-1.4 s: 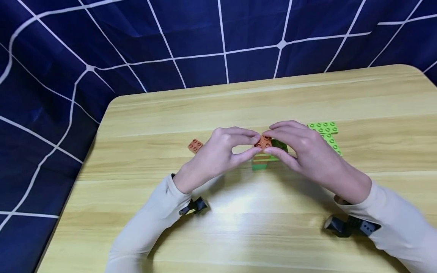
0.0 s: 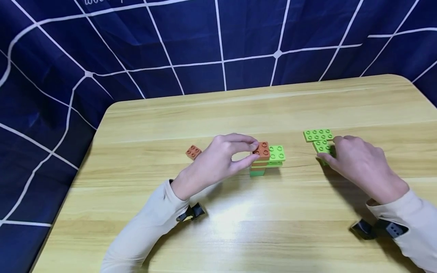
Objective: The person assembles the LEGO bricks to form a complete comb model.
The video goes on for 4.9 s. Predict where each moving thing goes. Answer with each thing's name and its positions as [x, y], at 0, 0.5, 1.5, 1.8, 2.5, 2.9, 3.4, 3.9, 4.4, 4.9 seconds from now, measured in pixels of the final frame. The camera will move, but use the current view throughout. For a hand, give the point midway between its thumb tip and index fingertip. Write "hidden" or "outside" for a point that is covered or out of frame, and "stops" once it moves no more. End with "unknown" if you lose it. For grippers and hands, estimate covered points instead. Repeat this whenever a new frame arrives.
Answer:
lime green 2x4 plate: [324, 149] [326, 153] [326, 153] [323, 150] [313, 145] [313, 136] [304, 130] [296, 132] [291, 134] [282, 141]
right hand: [336, 155] [341, 161] [339, 157] [337, 153] [325, 146] [322, 138] [312, 131] [304, 133] [295, 134] [289, 140]

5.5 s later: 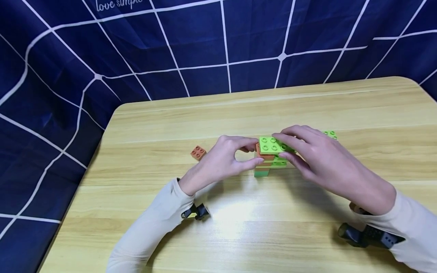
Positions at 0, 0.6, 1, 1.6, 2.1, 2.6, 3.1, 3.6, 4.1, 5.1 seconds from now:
right hand: [284, 146] [280, 147] [282, 148] [281, 149] [276, 147] [275, 144] stops

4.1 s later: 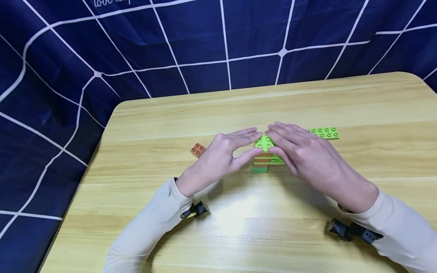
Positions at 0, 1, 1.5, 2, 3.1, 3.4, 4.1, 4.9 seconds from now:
brown 2x2 brick: [198, 150] [198, 150] [198, 150] hidden [198, 151] [198, 151] [200, 152] [216, 144]
left hand: [268, 143] [268, 143] [267, 144] [235, 139] [202, 152] [203, 151] [205, 152] [221, 145]

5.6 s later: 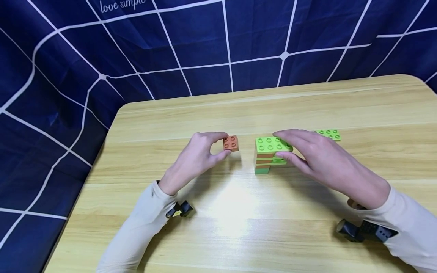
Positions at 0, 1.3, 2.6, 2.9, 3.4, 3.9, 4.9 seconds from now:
brown 2x2 brick: [231, 143] [241, 142] [260, 140] [262, 140] [264, 140] stops
left hand: [236, 144] [246, 142] [266, 141] unknown

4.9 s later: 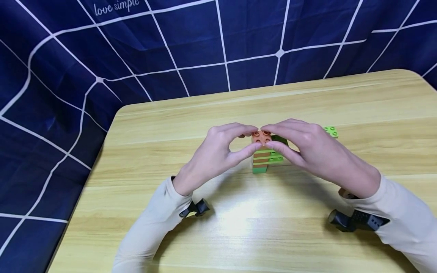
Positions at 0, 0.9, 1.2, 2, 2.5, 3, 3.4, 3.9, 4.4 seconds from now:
lime green 2x4 plate: [329, 131] [329, 131] [329, 131] [329, 131] [329, 131] [329, 131] [329, 131] [318, 133] [319, 134]
right hand: [271, 138] [269, 136] [270, 136] [271, 135] [271, 136] [276, 133] [318, 125] [331, 132] [333, 133]

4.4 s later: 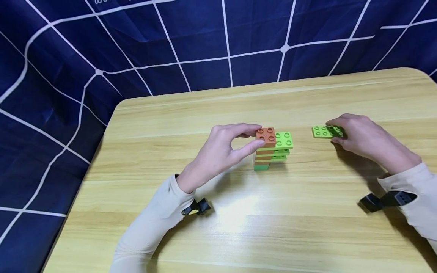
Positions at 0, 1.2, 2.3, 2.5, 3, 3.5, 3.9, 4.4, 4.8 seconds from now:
lime green 2x4 plate: [328, 132] [320, 128] [286, 118] [274, 125] [262, 133] [261, 134] [268, 129] [271, 132] [271, 135]
left hand: [269, 136] [269, 136] [270, 136] [270, 136] [268, 136] [271, 133] [277, 129] stops
right hand: [338, 132] [329, 129] [300, 117] [295, 124] [287, 133] [285, 134] [284, 133] [282, 130] [280, 129]

